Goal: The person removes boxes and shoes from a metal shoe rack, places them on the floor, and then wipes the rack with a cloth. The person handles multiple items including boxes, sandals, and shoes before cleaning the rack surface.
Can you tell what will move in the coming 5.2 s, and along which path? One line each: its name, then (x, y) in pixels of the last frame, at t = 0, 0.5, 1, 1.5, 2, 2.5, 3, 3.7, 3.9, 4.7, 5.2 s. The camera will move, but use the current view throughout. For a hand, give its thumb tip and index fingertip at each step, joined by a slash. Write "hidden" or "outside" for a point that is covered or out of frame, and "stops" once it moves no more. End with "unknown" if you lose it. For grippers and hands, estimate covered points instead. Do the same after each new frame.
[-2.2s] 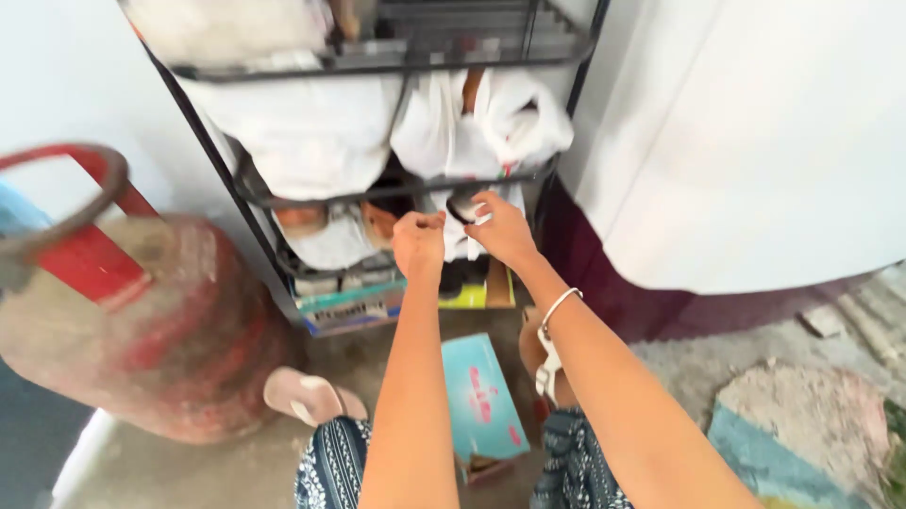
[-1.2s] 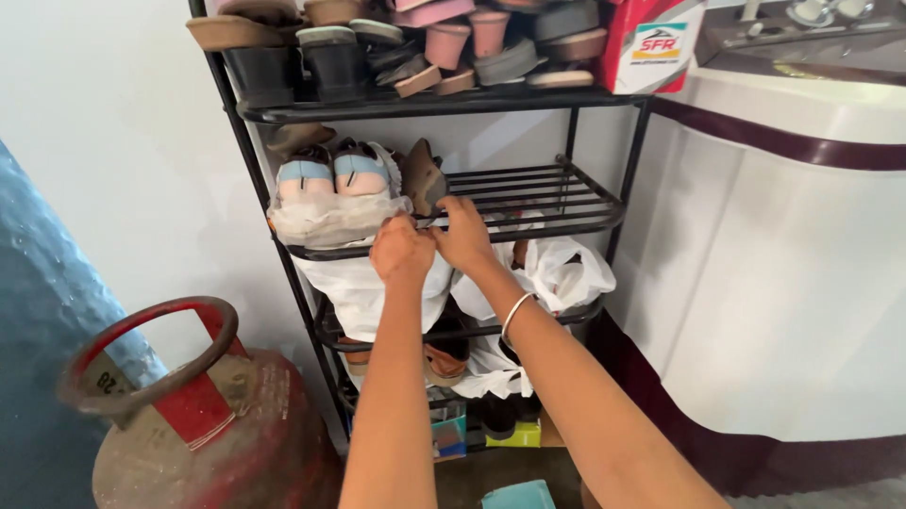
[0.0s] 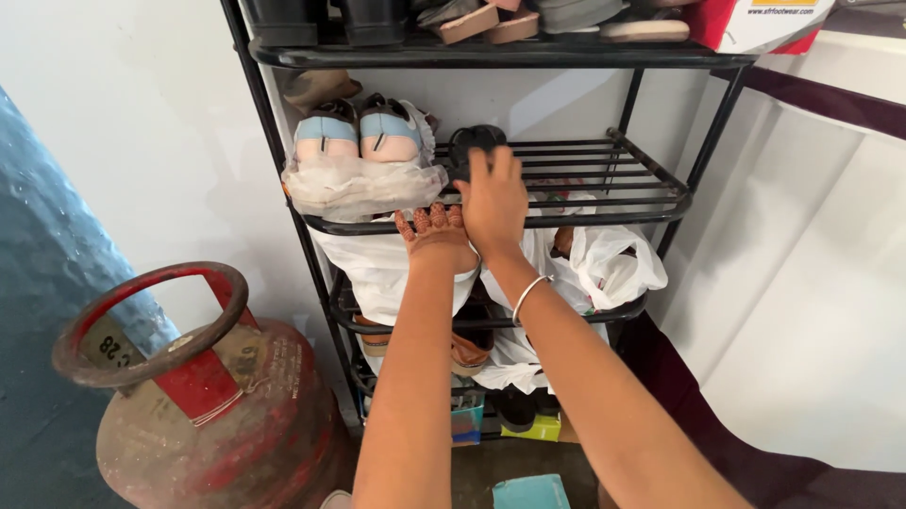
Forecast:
white and blue sneakers in a plastic bag: (361, 158) (360, 159) (357, 162) (426, 175) (435, 187) (406, 204) (434, 177) (414, 200) (411, 188) (435, 193) (445, 215)
black flip-flop sandal: (320, 89) (320, 89) (320, 89) (320, 89) (320, 89) (340, 104) (269, 133) (307, 172) stops
left hand: (470, 247)/(454, 199) (477, 255)/(458, 204) (475, 273)/(461, 218) (380, 228)/(366, 222) (363, 149)/(341, 152) (334, 161)/(335, 164) (232, 184)/(252, 197) (302, 170)/(275, 192) (327, 170)/(291, 195) (338, 203)/(366, 224) (353, 255)/(409, 244)
right hand: (457, 183)/(472, 153) (412, 193)/(414, 173) (422, 210)/(427, 198) (516, 193)/(521, 191) (455, 123)/(463, 91) (392, 131)/(387, 121) (275, 176)/(266, 167) (344, 137)/(381, 123) (383, 165)/(412, 126) (393, 195)/(424, 128) (474, 216)/(444, 148)

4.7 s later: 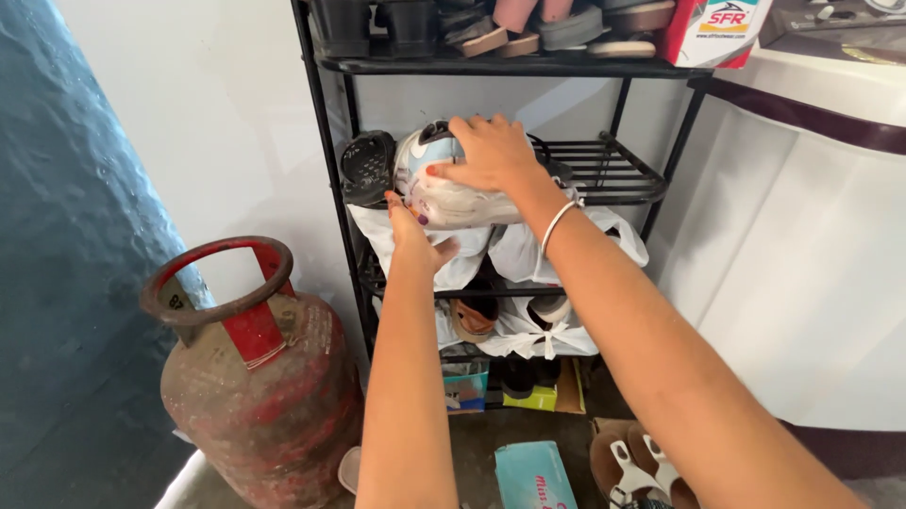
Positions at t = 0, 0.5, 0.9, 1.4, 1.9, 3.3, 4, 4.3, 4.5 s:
white and blue sneakers in a plastic bag: (464, 178) (472, 190) (483, 188) (505, 185) (586, 207) (551, 476) (546, 487) (536, 461) (536, 461)
left hand: (387, 188)/(403, 209) (399, 226)/(438, 224) (416, 213)/(480, 196) (431, 205)/(492, 189) (480, 228)/(557, 196) outside (532, 487)/(520, 479) (529, 380)/(519, 376) (535, 345)/(532, 341)
right hand: (432, 181)/(456, 133) (491, 199)/(471, 147) (496, 172)/(483, 139) (463, 176)/(505, 121) unknown

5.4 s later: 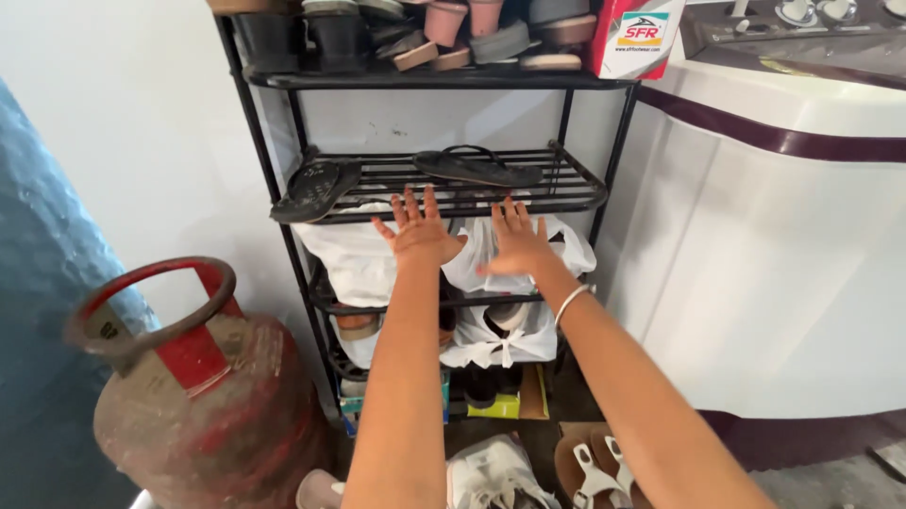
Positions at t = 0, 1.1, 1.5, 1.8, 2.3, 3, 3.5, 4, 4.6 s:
black flip-flop sandal: (478, 168) (448, 186) (406, 185) (430, 179) (471, 168) (589, 279) (640, 407) (613, 423) (623, 433)
black flip-flop sandal: (316, 189) (316, 189) (316, 189) (322, 197) (428, 191) (610, 356) (665, 470) (623, 473) (638, 477)
left hand: (465, 238)/(425, 188) (456, 258)/(438, 226) (446, 257)/(437, 222) (450, 261)/(437, 233) (447, 278)/(436, 230) (560, 345)/(553, 330) (620, 458)/(607, 419) (601, 468)/(591, 428) (598, 454)/(588, 428)
right hand: (479, 268)/(498, 202) (422, 192)/(425, 186) (344, 177)/(377, 180) (370, 179)/(383, 162) (468, 166)/(475, 159) (608, 310)/(615, 301) (662, 442)/(666, 433) (629, 456)/(629, 453) (629, 454)/(625, 441)

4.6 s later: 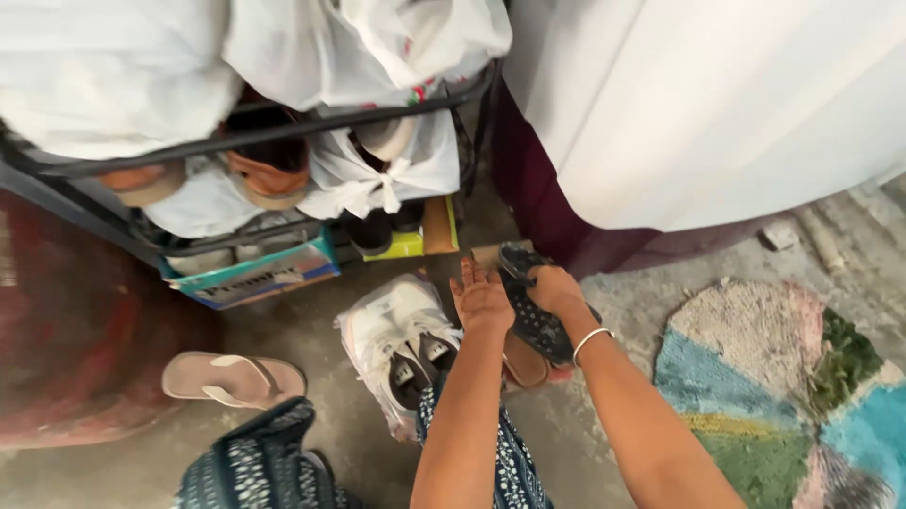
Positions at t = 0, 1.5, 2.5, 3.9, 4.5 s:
black flip-flop sandal: (527, 269) (532, 290) stops
black flip-flop sandal: (538, 314) (515, 318) stops
left hand: (497, 297)/(488, 269) (548, 492)/(545, 467) (448, 348)/(437, 332) outside outside/(642, 465)
right hand: (531, 290)/(528, 275) (473, 315)/(477, 283) (447, 325)/(448, 319) outside (636, 490)/(641, 486)

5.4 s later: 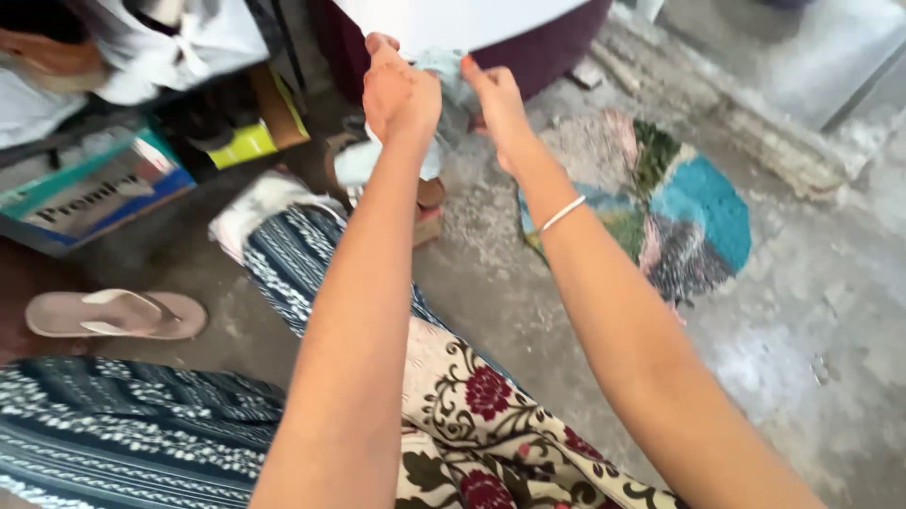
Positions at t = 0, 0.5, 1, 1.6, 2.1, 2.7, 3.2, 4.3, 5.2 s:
light blue cloth: (432, 113) (344, 97) (188, 41) (162, 18) outside outside outside outside outside
left hand: (423, 72)/(393, 48) (306, 27)/(292, 4) outside outside outside outside outside outside outside
right hand: (462, 64)/(466, 83) (335, 79)/(341, 14) outside outside outside outside outside outside outside

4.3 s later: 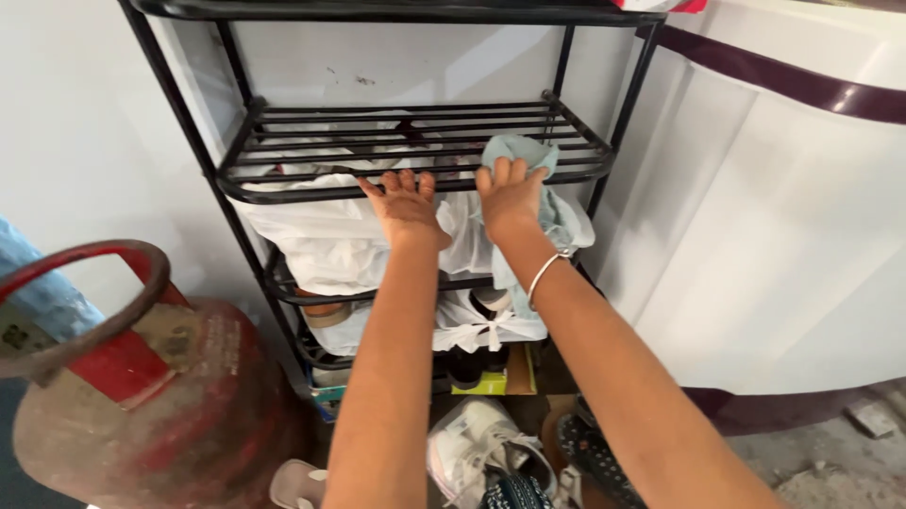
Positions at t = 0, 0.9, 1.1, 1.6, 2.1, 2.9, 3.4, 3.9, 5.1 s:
light blue cloth: (524, 198) (540, 205) (542, 210) (545, 212) (447, 239) (475, 247) (562, 242) (452, 246) (459, 248)
left hand: (441, 237)/(422, 175) (476, 234)/(454, 170) (474, 242)/(463, 171) (446, 227)/(446, 162) (388, 203)/(383, 191) (427, 193)/(421, 179) (427, 211)/(417, 176) (424, 202)/(419, 168) (423, 205)/(415, 175)
right hand: (499, 217)/(490, 171) (529, 208)/(508, 171) (528, 213)/(513, 172) (535, 198)/(521, 168) (430, 212)/(423, 176) (458, 204)/(452, 176) (579, 197)/(559, 171) (457, 206)/(442, 180) (457, 217)/(459, 169)

